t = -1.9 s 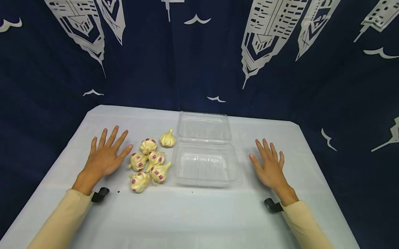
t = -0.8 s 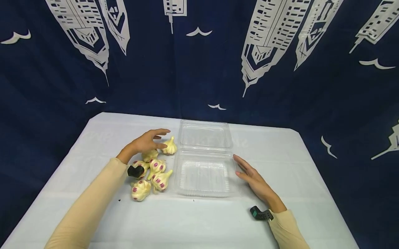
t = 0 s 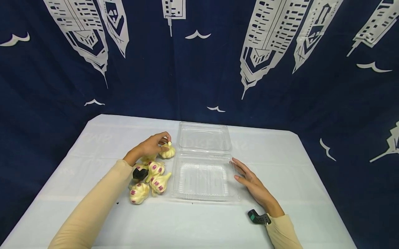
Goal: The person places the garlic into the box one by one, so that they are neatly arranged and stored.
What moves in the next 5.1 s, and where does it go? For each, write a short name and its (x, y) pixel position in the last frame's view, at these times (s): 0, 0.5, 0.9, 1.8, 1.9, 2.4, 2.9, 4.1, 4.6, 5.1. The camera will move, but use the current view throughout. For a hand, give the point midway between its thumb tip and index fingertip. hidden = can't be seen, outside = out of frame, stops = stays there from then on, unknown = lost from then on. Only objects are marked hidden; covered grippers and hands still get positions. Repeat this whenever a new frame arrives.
cream garlic bulb: (167, 151) (166, 147) (167, 143) (208, 158) (212, 160) (221, 167) stops
left hand: (174, 146) (173, 143) (174, 139) (215, 155) (220, 158) (230, 163) (231, 163) (214, 155) (180, 147) (162, 149)

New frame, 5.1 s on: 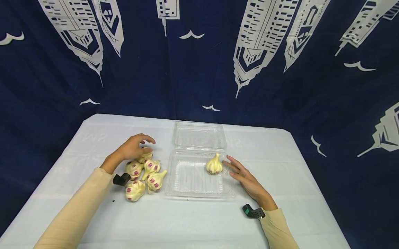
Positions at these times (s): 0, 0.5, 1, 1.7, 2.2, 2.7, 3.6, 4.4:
purple-marked garlic bulb: (145, 156) (144, 154) (143, 154) (142, 150) (148, 145) (154, 144) (169, 146) (191, 159)
left hand: (157, 147) (155, 149) (153, 150) (153, 145) (158, 142) (164, 142) (180, 147) (201, 159)

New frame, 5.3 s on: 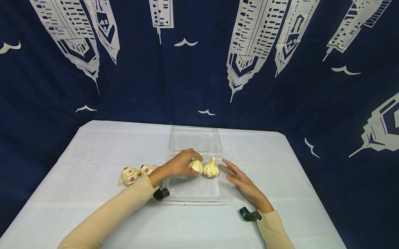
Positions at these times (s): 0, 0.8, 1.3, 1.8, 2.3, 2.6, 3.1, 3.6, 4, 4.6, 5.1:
purple-marked garlic bulb: (147, 170) (147, 170) (147, 170) (147, 170) (147, 170) (147, 170) (147, 170) (146, 172) (147, 171) (150, 164) (155, 158)
left hand: (204, 168) (206, 168) (205, 169) (203, 167) (193, 161) (179, 159) (157, 166) (156, 170) (155, 171) (159, 163) (163, 158)

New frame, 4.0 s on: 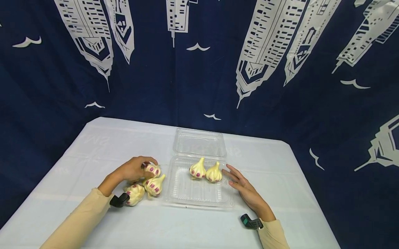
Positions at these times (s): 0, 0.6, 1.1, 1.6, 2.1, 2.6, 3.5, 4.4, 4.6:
purple-marked garlic bulb: (152, 170) (156, 164) (161, 158) (169, 159) (183, 162) (198, 172) (213, 189) (219, 193) (219, 193)
left hand: (161, 171) (165, 163) (169, 159) (179, 160) (194, 162) (205, 172) (221, 190) (226, 191) (227, 190)

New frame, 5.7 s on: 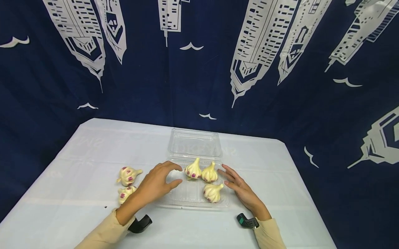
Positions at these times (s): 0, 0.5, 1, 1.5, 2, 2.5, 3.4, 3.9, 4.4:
purple-marked garlic bulb: (149, 188) (149, 188) (151, 188) (148, 181) (152, 175) (162, 174) (185, 180) (193, 185) (196, 188)
left hand: (186, 176) (162, 177) (163, 186) (161, 177) (165, 169) (176, 169) (196, 176) (204, 183) (206, 185)

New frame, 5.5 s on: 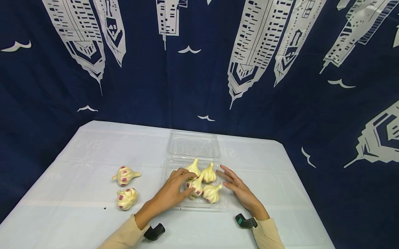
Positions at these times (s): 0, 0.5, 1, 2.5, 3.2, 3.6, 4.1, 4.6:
purple-marked garlic bulb: (127, 199) (127, 199) (127, 199) (123, 199) (124, 190) (130, 181) (144, 169) (160, 163)
left hand: (199, 183) (175, 181) (152, 186) (132, 194) (134, 185) (141, 177) (156, 169) (170, 165)

